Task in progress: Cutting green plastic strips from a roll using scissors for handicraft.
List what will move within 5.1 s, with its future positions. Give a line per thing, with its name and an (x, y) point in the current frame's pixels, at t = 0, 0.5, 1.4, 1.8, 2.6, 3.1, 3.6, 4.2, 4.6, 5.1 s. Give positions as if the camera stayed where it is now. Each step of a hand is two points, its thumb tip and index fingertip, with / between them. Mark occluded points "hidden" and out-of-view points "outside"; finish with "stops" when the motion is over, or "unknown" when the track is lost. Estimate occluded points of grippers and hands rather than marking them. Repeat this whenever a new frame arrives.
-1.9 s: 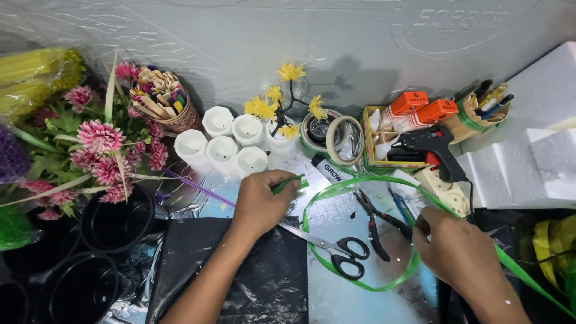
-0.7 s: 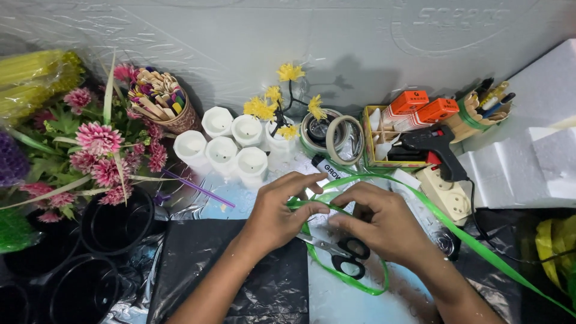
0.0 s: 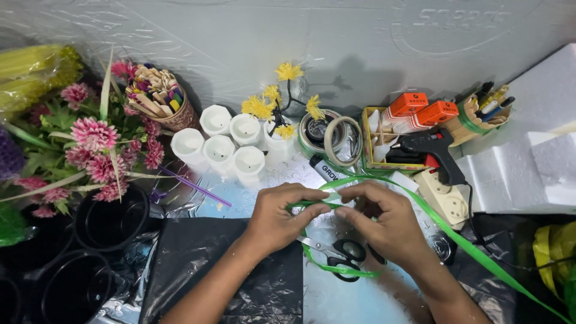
long green plastic strip: (414, 196) (421, 210) (435, 221) (434, 218) (448, 229) (442, 225) (437, 220) (428, 212) (428, 213) (435, 216)
short green plastic strip pieces: (304, 204) (304, 205) (311, 202) (321, 208) (322, 191) (311, 195) (315, 195) (315, 198) (316, 194) (314, 192)
left hand: (325, 204)/(328, 191) (326, 209)/(324, 187) (327, 203)/(326, 196) (329, 211)/(335, 204) (300, 188)/(314, 186) (319, 197)/(320, 189) (327, 205)/(327, 188) (326, 203)/(326, 190) (323, 201)/(323, 186) (320, 198)/(320, 186)
right hand: (342, 209)/(338, 195) (351, 206)/(345, 196) (357, 197)/(350, 190) (357, 200)/(347, 196) (365, 196)/(358, 194) (362, 198)/(354, 193) (359, 200)/(352, 194) (352, 205)/(346, 198) (352, 206)/(346, 199) (357, 201)/(352, 194)

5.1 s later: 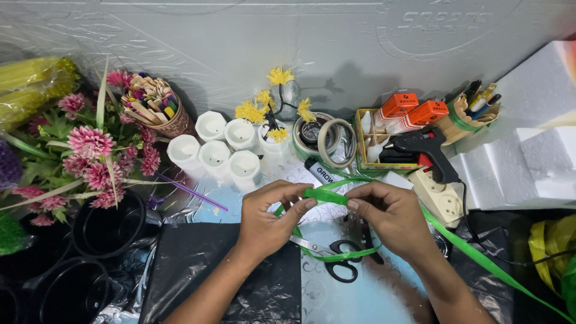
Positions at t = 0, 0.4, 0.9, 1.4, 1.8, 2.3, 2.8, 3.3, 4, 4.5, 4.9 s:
black-handled scissors: (328, 253) (328, 253) (328, 253) (328, 253) (328, 253) (328, 253) (325, 255) (335, 241) (375, 214) (348, 245) (350, 228)
long green plastic strip: (427, 212) (430, 216) (419, 212) (418, 209) (418, 209) (418, 209) (406, 200) (409, 177) (349, 191) (382, 194) (407, 198)
short green plastic strip pieces: (308, 193) (307, 193) (317, 219) (306, 221) (308, 227) (311, 206) (271, 194) (278, 211) (274, 213) (270, 218) (270, 220)
left hand: (313, 199)/(313, 186) (306, 195)/(306, 187) (326, 224)/(327, 206) (320, 225)/(328, 211) (325, 230)/(327, 215) (316, 213)/(320, 211) (291, 187)/(295, 190) (289, 184)/(293, 194) (288, 183)/(293, 191) (283, 181)/(287, 184) (291, 188)/(298, 192)
right hand: (351, 201)/(345, 195) (353, 199)/(348, 190) (335, 219)/(331, 206) (339, 217)/(333, 205) (336, 222)/(328, 208) (346, 205)/(336, 199) (351, 273)/(339, 244) (359, 262)/(353, 237) (382, 219)/(372, 187) (350, 257)/(345, 238) (346, 234)/(343, 221)

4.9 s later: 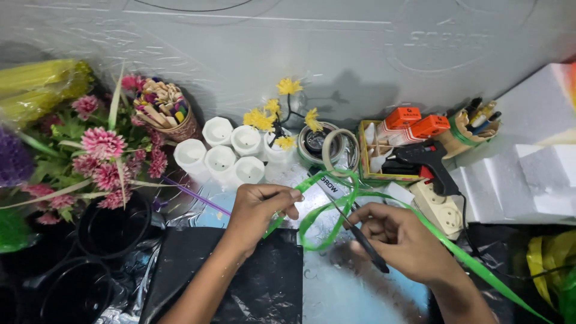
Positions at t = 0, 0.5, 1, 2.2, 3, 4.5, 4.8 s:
black-handled scissors: (357, 234) (349, 230) (348, 229) (348, 229) (352, 231) (373, 233) (356, 253)
long green plastic strip: (409, 207) (417, 209) (421, 211) (431, 200) (442, 205) stops
short green plastic strip pieces: (275, 225) (281, 221) (280, 221) (297, 200) (294, 207) (296, 159) (296, 167)
left hand: (296, 194)/(302, 198) (300, 200)/(309, 200) (302, 199)/(309, 201) (306, 204)/(311, 206) (302, 202)/(308, 204) (314, 202)/(322, 193) (320, 217)/(324, 217)
right hand: (349, 241)/(346, 228) (341, 242)/(342, 228) (339, 245)/(337, 225) (340, 246)/(333, 213) (347, 249)/(341, 225) (407, 259)/(341, 242) (376, 278)/(331, 241)

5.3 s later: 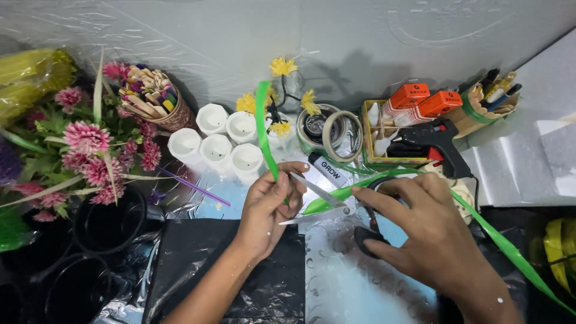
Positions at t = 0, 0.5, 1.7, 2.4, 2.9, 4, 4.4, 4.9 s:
short green plastic strip pieces: (267, 153) (290, 156) (297, 162) (285, 162) (275, 162) (285, 165) stops
left hand: (287, 176)/(305, 170) (317, 201)/(321, 201) (321, 200)/(321, 200) (310, 204)/(316, 206) (306, 204)/(315, 203) (311, 207)/(311, 211) (309, 208)/(312, 210) (304, 216)/(311, 215)
right hand: (364, 241)/(356, 193) (372, 223)/(368, 182) (367, 222)/(360, 182) (357, 223)/(352, 188) (359, 220)/(354, 187) (354, 218)/(349, 192) (356, 216)/(351, 191) (354, 221)/(350, 194)

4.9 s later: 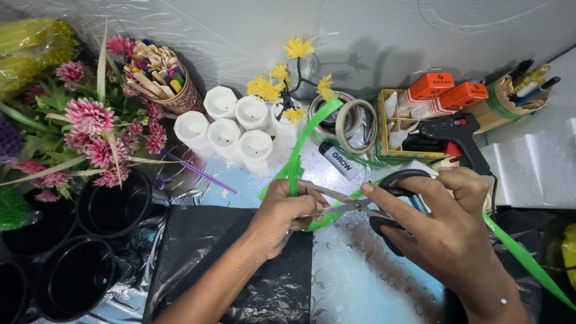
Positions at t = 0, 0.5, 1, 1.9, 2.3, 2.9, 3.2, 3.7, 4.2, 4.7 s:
black-handled scissors: (369, 205) (368, 206) (384, 194) (389, 187) (460, 150) (461, 152) (462, 153) (436, 175) (401, 203) (393, 202)
long green plastic strip: (493, 227) (493, 227) (493, 227) (490, 171) (405, 176) (408, 177) (410, 179) (421, 167) (461, 159) (463, 160)
short green plastic strip pieces: (295, 155) (293, 156) (284, 156) hidden (294, 181) (294, 182) (295, 179) (302, 182) (266, 199) (266, 199)
left hand: (315, 209)/(323, 208) (320, 208)/(322, 212) (304, 193)/(329, 187) (288, 168)/(320, 164) (292, 189)/(282, 191) (283, 196)/(271, 201) (276, 195)/(276, 196) (283, 182)/(289, 174) (292, 186)/(320, 184) (318, 181)/(317, 200)
right hand: (370, 218)/(368, 189) (369, 221)/(367, 190) (401, 219)/(393, 169) (386, 205)/(383, 177) (416, 188)/(438, 158) (417, 194)/(437, 160) (419, 193)/(440, 159) (411, 217)/(416, 181) (403, 230)/(389, 203) (395, 226)/(381, 201)

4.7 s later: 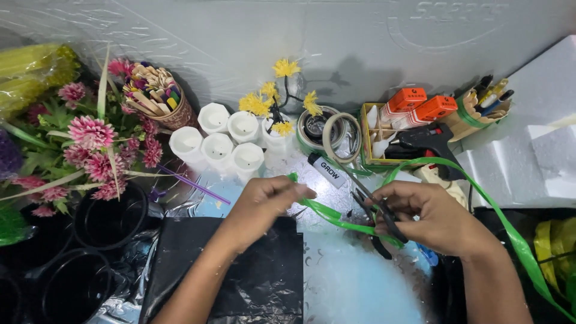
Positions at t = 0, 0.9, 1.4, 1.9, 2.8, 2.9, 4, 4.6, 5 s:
black-handled scissors: (378, 205) (379, 196) (342, 210) (339, 205) stops
long green plastic strip: (432, 161) (454, 160) (449, 159) (452, 157) (464, 159) stops
left hand: (306, 186)/(305, 204) (319, 199)/(321, 196) (329, 218)/(329, 212) (322, 194)/(320, 189) (319, 192)/(331, 193) (323, 196)/(332, 193) (314, 190)/(317, 178) (309, 187)/(310, 173) (307, 186)/(310, 172)
right hand: (380, 227)/(366, 204) (362, 204)/(366, 171) (354, 215)/(347, 200) (319, 235)/(329, 213) (346, 205)/(342, 199) (350, 202)/(346, 197) (358, 200)/(349, 194) (359, 204)/(355, 202) (355, 211)/(359, 210)

